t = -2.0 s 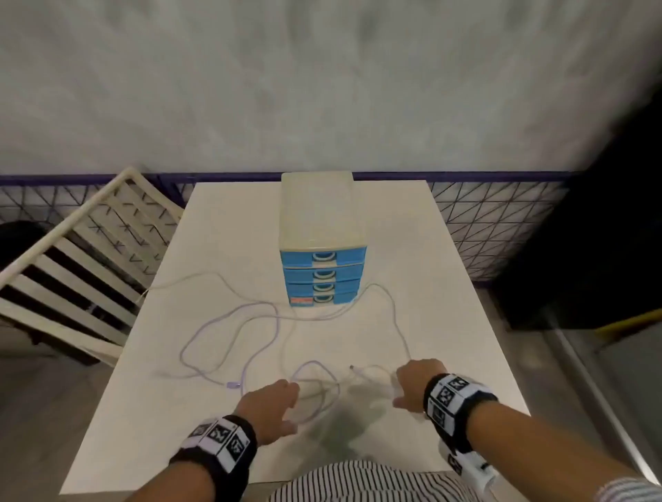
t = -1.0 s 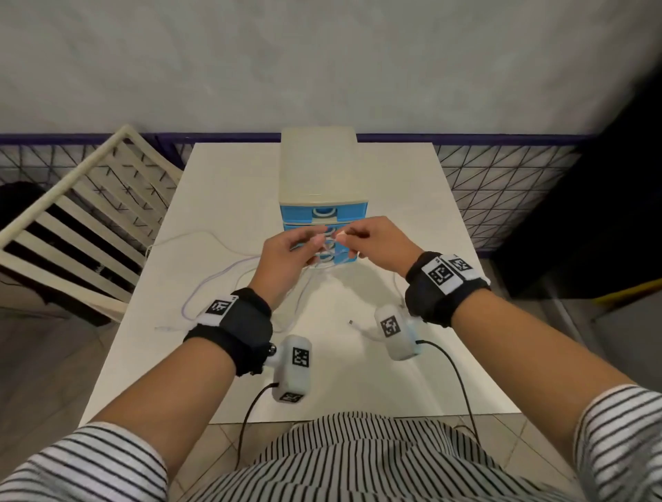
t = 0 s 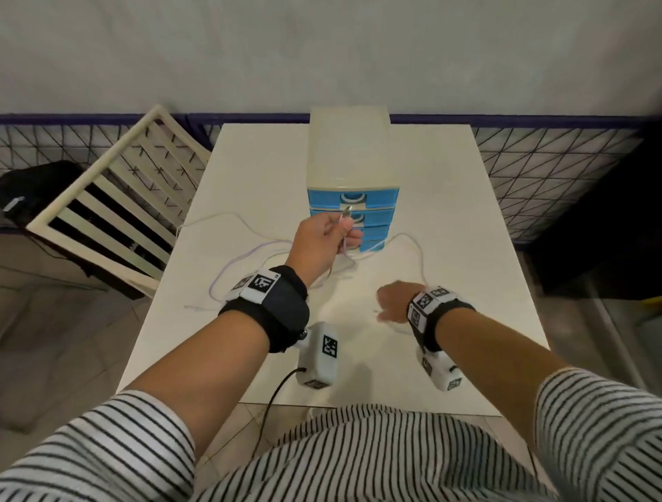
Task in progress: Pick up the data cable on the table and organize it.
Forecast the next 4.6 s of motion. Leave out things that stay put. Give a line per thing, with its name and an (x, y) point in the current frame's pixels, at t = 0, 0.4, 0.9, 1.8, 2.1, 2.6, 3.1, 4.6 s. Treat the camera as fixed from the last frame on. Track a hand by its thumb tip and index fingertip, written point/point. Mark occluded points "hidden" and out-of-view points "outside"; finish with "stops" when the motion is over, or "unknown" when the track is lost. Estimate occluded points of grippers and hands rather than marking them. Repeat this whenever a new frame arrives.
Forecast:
purple and white data cables: (326, 254) (339, 251) (350, 261) (351, 265) (352, 253) (350, 265) (365, 254) (371, 267)
left hand: (346, 219)/(352, 222) (344, 219)/(354, 223) (357, 219)/(357, 236) (352, 219)/(361, 256) (361, 223)/(360, 257) (333, 266)/(330, 283) (374, 252)/(345, 218) (369, 253)/(376, 252)
right hand: (376, 316)/(384, 305) (381, 248)/(380, 255) (354, 216)/(338, 232) (353, 212)/(332, 235) (364, 191)/(345, 213) (403, 182)/(394, 201) (354, 215)/(334, 236) (347, 227)/(345, 241)

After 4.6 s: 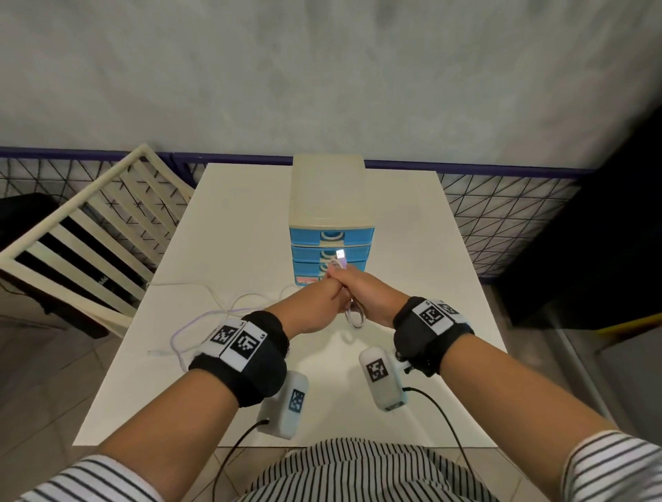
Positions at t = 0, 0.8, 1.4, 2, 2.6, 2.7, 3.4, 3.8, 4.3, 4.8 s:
purple and white data cables: (350, 302) (362, 281) (354, 291) (365, 272) (359, 278) (365, 276) (350, 295) (362, 265) (383, 264) (357, 287)
left hand: (348, 289)/(355, 288) (356, 301)/(346, 329) (356, 305)/(329, 262) (331, 271)/(319, 282) (334, 279)/(323, 298) (328, 278)/(319, 302) (350, 278)/(353, 290) (365, 287)/(368, 314) (337, 293)/(336, 312) (347, 283)/(329, 254)
right hand: (327, 264)/(325, 277) (372, 223)/(355, 235) (327, 270)/(315, 285) (350, 254)/(354, 273) (340, 269)/(344, 284) (347, 263)/(350, 276) (323, 259)/(314, 279) (356, 213)/(349, 236) (358, 223)/(359, 241) (331, 264)/(323, 286)

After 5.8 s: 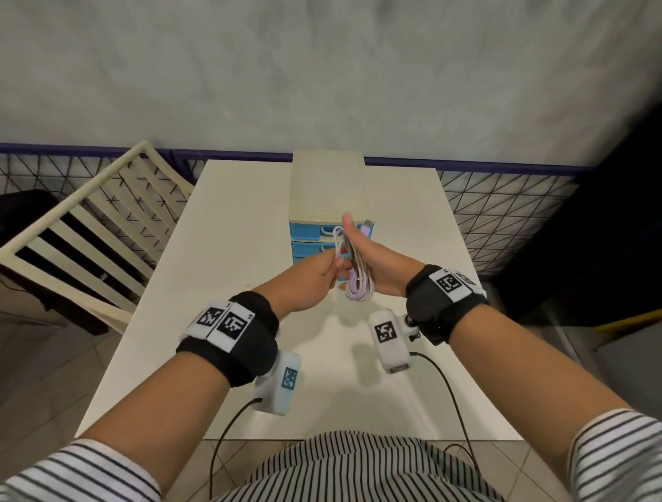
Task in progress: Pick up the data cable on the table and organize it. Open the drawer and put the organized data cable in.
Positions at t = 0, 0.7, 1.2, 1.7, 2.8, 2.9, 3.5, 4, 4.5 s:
purple and white data cables: (355, 267) (384, 230) (358, 271) (351, 273) (330, 268) (337, 272) (326, 251) (330, 254) (328, 240)
blue plastic drawer: (330, 231) (330, 231) (330, 231) (330, 231) (330, 231) (330, 231) (333, 231) (330, 248) (330, 248)
left hand: (346, 257)/(346, 276) (341, 277)/(341, 300) (341, 282)/(337, 285) (349, 299)/(329, 202) (327, 290)/(326, 251) (315, 265)/(313, 222) (291, 233)/(310, 213) (303, 251)/(304, 242) (306, 259)/(309, 226)
right hand: (337, 216)/(328, 264) (374, 196)/(374, 213) (330, 249)/(323, 271) (323, 275)/(323, 280) (346, 275)/(337, 264) (357, 275)/(337, 258) (343, 260)/(339, 258) (343, 270)/(345, 269) (331, 249)/(346, 244)

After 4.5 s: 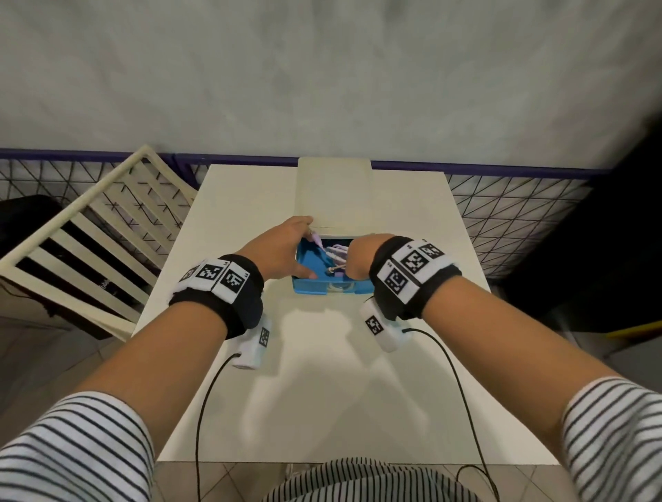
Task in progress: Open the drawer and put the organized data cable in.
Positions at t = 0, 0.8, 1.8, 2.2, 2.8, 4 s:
blue plastic drawer: (336, 271) (336, 271) (336, 271) (336, 271) (336, 271) (342, 247)
left hand: (312, 276)/(315, 241) (322, 281)/(309, 250) (324, 280)/(334, 253) (330, 280)/(340, 255) (318, 291)/(325, 270) (301, 240)/(318, 233)
right hand: (339, 267)/(354, 259) (330, 262)/(342, 245) (309, 270)/(361, 243) (352, 269)/(349, 259) (361, 272)/(351, 272) (365, 241)/(351, 225)

